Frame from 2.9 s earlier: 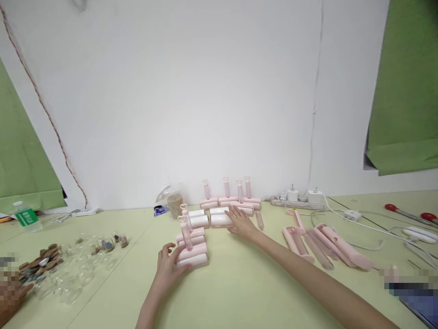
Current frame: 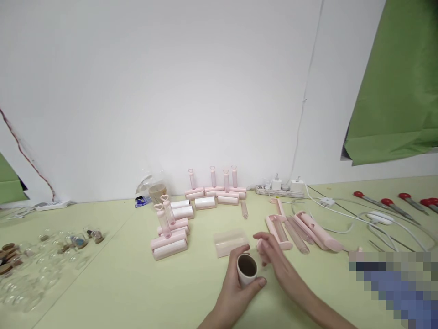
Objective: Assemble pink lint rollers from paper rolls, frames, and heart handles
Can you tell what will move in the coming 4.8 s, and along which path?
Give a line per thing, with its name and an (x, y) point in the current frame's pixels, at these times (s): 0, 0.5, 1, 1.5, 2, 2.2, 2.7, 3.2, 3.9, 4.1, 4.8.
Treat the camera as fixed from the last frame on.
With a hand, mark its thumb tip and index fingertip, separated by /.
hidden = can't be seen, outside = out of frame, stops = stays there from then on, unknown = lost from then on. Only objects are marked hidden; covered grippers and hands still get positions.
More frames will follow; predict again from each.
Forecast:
white paper roll: (247, 269) (254, 289) (236, 266) (246, 281) (260, 270) (259, 273) (241, 276) (236, 268) (242, 277) (245, 277) (254, 311)
round pink end cap: (262, 247) (253, 269) (219, 244) hidden hidden hidden hidden hidden hidden hidden hidden
round pink end cap: hidden hidden (266, 242) (246, 278) (265, 297) (266, 302) (242, 303) (244, 295) (250, 303) (252, 306) (238, 310)
pink roller frame: (279, 231) (279, 231) (279, 231) (279, 231) (279, 231) (279, 231) (277, 235) (276, 248) (253, 277) (257, 277) (275, 317)
left hand: (261, 281)/(247, 248) (251, 268)/(257, 257) (218, 241)/(227, 237) (248, 276)/(253, 265) (269, 307)/(247, 242) (251, 287)/(248, 241) (235, 246)/(238, 249) (228, 244)/(229, 242) (230, 248)/(234, 242) (240, 253)/(235, 243) outside/(273, 310)
right hand: (263, 245)/(252, 241) (247, 256)/(247, 261) (264, 242)/(263, 229) (257, 253)/(245, 250) (267, 309)/(251, 230) (267, 314)/(253, 232) (265, 227)/(261, 222) (266, 229)/(260, 230) (246, 252)/(241, 246) (250, 252)/(245, 249) (284, 328)/(287, 325)

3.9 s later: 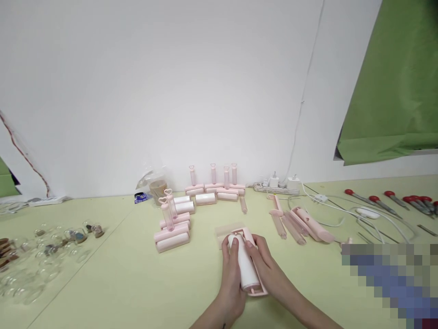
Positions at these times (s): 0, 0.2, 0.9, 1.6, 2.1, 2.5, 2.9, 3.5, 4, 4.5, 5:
white paper roll: (244, 265) (247, 265) (256, 294) (242, 270) (247, 258) (247, 247) (250, 261) (254, 266) stops
translucent pink roller cover: (231, 233) (231, 233) (231, 233) (231, 233) (231, 233) (249, 259) (252, 265) (254, 271) (254, 271) (258, 272) (257, 274)
round pink end cap: (252, 288) (254, 290) (241, 294) (229, 298) (254, 285) hidden hidden hidden hidden hidden hidden
pink roller frame: (255, 263) (259, 263) (278, 295) (256, 282) (262, 255) (248, 233) (248, 249) (251, 254) (250, 254) (247, 258) (253, 259)
translucent pink handle tube: (243, 205) (243, 205) (243, 205) (243, 205) (243, 205) (243, 205) (243, 205) (244, 207) (254, 233) (254, 237) (255, 241)
left hand: (233, 238)/(235, 234) (243, 242)/(237, 235) (268, 327)/(273, 293) (254, 297)/(253, 249) (237, 248)/(227, 221) (242, 270)/(228, 229) (244, 271)/(237, 238) (245, 277)/(240, 249) (246, 277)/(240, 249) (252, 282)/(235, 251) (241, 281)/(239, 253)
right hand: (248, 242)/(243, 237) (252, 242)/(247, 240) (284, 309)/(286, 306) (274, 278)/(265, 282) (258, 251)/(250, 240) (254, 233)/(243, 226) (251, 238)/(244, 231) (241, 204)/(242, 203) (252, 240)/(256, 233) (253, 242)/(259, 236) (258, 247)/(261, 238)

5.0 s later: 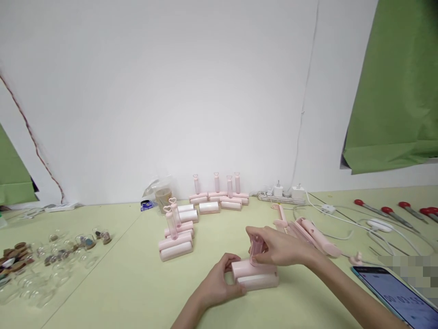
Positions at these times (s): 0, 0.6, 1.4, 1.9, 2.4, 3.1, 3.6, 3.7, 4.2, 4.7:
white paper roll: (257, 280) (252, 287) (255, 287) (256, 288) (258, 289) (256, 290) (253, 290) (253, 290) (258, 292) (258, 289)
translucent pink roller cover: (259, 285) (254, 292) (255, 291) (254, 291) (256, 294) (255, 295) (252, 295) (252, 296) (259, 299) (259, 294)
pink roller frame: (253, 269) (250, 274) (260, 276) (261, 277) (262, 277) (261, 278) (257, 278) (256, 279) (261, 279) (259, 277)
translucent pink handle tube: (257, 250) (250, 257) (249, 252) (250, 253) (250, 255) (250, 254) (248, 255) (250, 259) (253, 262) (254, 260)
pink heart handle cap: (357, 259) (357, 259) (357, 259) (343, 239) (251, 235) (248, 235) (247, 234) (248, 233) (251, 237) (252, 236)
left hand: (244, 292)/(241, 263) (238, 298)/(238, 268) (259, 254)/(265, 254) (260, 253)/(265, 255) (260, 254)/(259, 257) (263, 254)/(254, 259) (271, 263)/(261, 252) (252, 244)/(261, 250) (233, 236)/(251, 261) (255, 234)/(252, 242)
right hand: (259, 257)/(262, 247) (272, 243)/(268, 238) (310, 212)/(309, 214) (337, 235)/(340, 241) (247, 243)/(236, 225) (244, 237)/(246, 249) (243, 234)/(244, 244) (242, 235)/(243, 244) (237, 241)/(241, 246) (237, 240)/(224, 250)

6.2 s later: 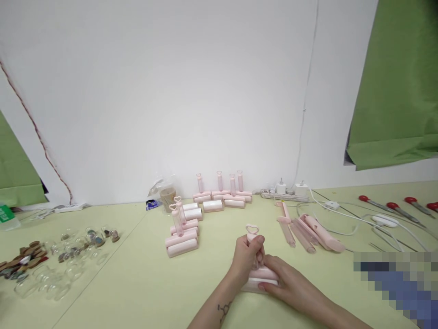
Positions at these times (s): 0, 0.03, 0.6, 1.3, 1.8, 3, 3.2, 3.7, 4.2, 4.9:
white paper roll: (261, 282) (257, 281) (213, 228) (212, 235) (209, 239) (209, 239) (209, 239) (214, 229) (212, 218) (221, 212)
translucent pink roller cover: (259, 289) (254, 287) (212, 232) (213, 239) (209, 243) (209, 243) (209, 243) (214, 234) (212, 222) (220, 216)
pink roller frame: (262, 272) (260, 271) (212, 221) (210, 226) (208, 231) (208, 231) (208, 231) (216, 222) (214, 213) (223, 207)
translucent pink handle tube: (255, 252) (253, 252) (210, 208) (209, 212) (206, 217) (206, 217) (206, 217) (213, 210) (213, 204) (220, 197)
pink heart handle cap: (252, 232) (251, 232) (209, 195) (209, 199) (204, 204) (204, 204) (204, 204) (211, 197) (212, 193) (219, 186)
pink lint roller with heart handle: (182, 242) (182, 242) (182, 242) (180, 242) (173, 244) (176, 238) (178, 240) (187, 225) (191, 217) (198, 210)
pink lint roller with heart handle: (185, 226) (185, 226) (185, 226) (185, 226) (185, 226) (182, 227) (182, 227) (186, 216) (188, 208) (193, 203)
white paper roll: (190, 207) (190, 207) (190, 207) (190, 207) (189, 207) (235, 215) (246, 226) (249, 242) (245, 243) (244, 232)
white paper roll in translucent cover: (193, 214) (193, 214) (193, 214) (193, 214) (192, 213) (234, 229) (246, 243) (257, 262) stops
white paper roll in translucent cover: (213, 206) (213, 206) (213, 206) (213, 206) hidden (272, 238) (293, 257) (312, 271) (314, 268) (314, 268)
translucent pink roller cover: hidden hidden hidden hidden hidden (235, 220) (243, 232) (249, 236) (243, 248) (243, 240)
left hand: (263, 235)/(261, 250) (261, 238)/(255, 242) (233, 263)/(236, 258) (214, 245)/(208, 231) (201, 242)/(189, 225) (197, 236)/(177, 224) (196, 237)/(163, 230) (206, 228)/(178, 217) (201, 219)/(184, 211) (217, 222)/(202, 210)
right hand: (263, 283)/(254, 266) (261, 279)/(252, 262) (214, 208)/(212, 202) (212, 224)/(206, 207) (201, 211)/(197, 205) (239, 230)/(238, 220) (251, 247)/(247, 234) (257, 269)/(250, 249) (215, 218)/(216, 213) (246, 234)/(239, 222)

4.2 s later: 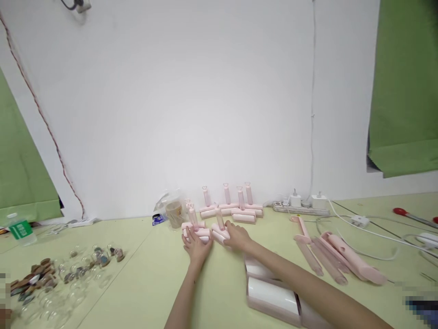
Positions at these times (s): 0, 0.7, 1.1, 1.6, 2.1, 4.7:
white paper roll: (220, 237) (228, 230) stops
translucent pink roller cover: (220, 240) (228, 234) stops
pink roller frame: (221, 230) (229, 224) stops
translucent pink handle tube: (220, 220) (227, 212) stops
pink heart handle cap: (218, 208) (224, 201) stops
white paper roll: (259, 266) (257, 253) (266, 264) (286, 273) (280, 291) (244, 236)
translucent pink roller cover: (257, 273) (256, 262) (264, 267) (268, 271) (227, 264) (219, 271)
round pink end cap: hidden hidden hidden (279, 307) outside hidden
round pink end cap: hidden hidden hidden hidden (272, 310) (232, 224)
left hand: (209, 236)/(191, 227) (225, 241)/(209, 227) (259, 237)/(252, 232) (266, 237)/(255, 245) (223, 269)/(213, 252) (235, 219)/(244, 224)
right hand: (223, 236)/(224, 230) (258, 258)/(250, 242) (271, 252)/(252, 266) (288, 259)/(261, 272) (276, 278)/(264, 286) (258, 256)/(242, 234)

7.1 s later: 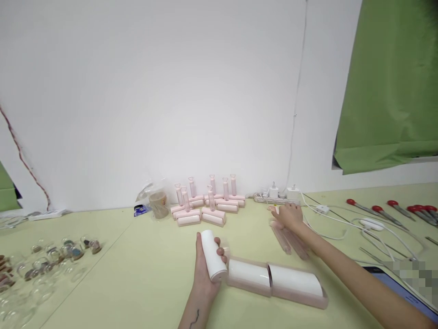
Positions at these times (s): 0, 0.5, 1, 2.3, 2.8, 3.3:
white paper roll: (213, 255) (221, 254) (232, 261) (258, 311) outside (245, 287)
round pink end cap: (219, 275) (229, 273) (242, 285) hidden hidden hidden
round pink end cap: hidden hidden hidden outside (257, 289) (251, 258)
pink roller frame: (276, 215) (265, 212) (242, 255) (275, 318) outside (261, 286)
right hand: (273, 211)/(277, 208) (264, 204)/(261, 218) (240, 243)/(243, 254) (273, 324)/(268, 317) unknown

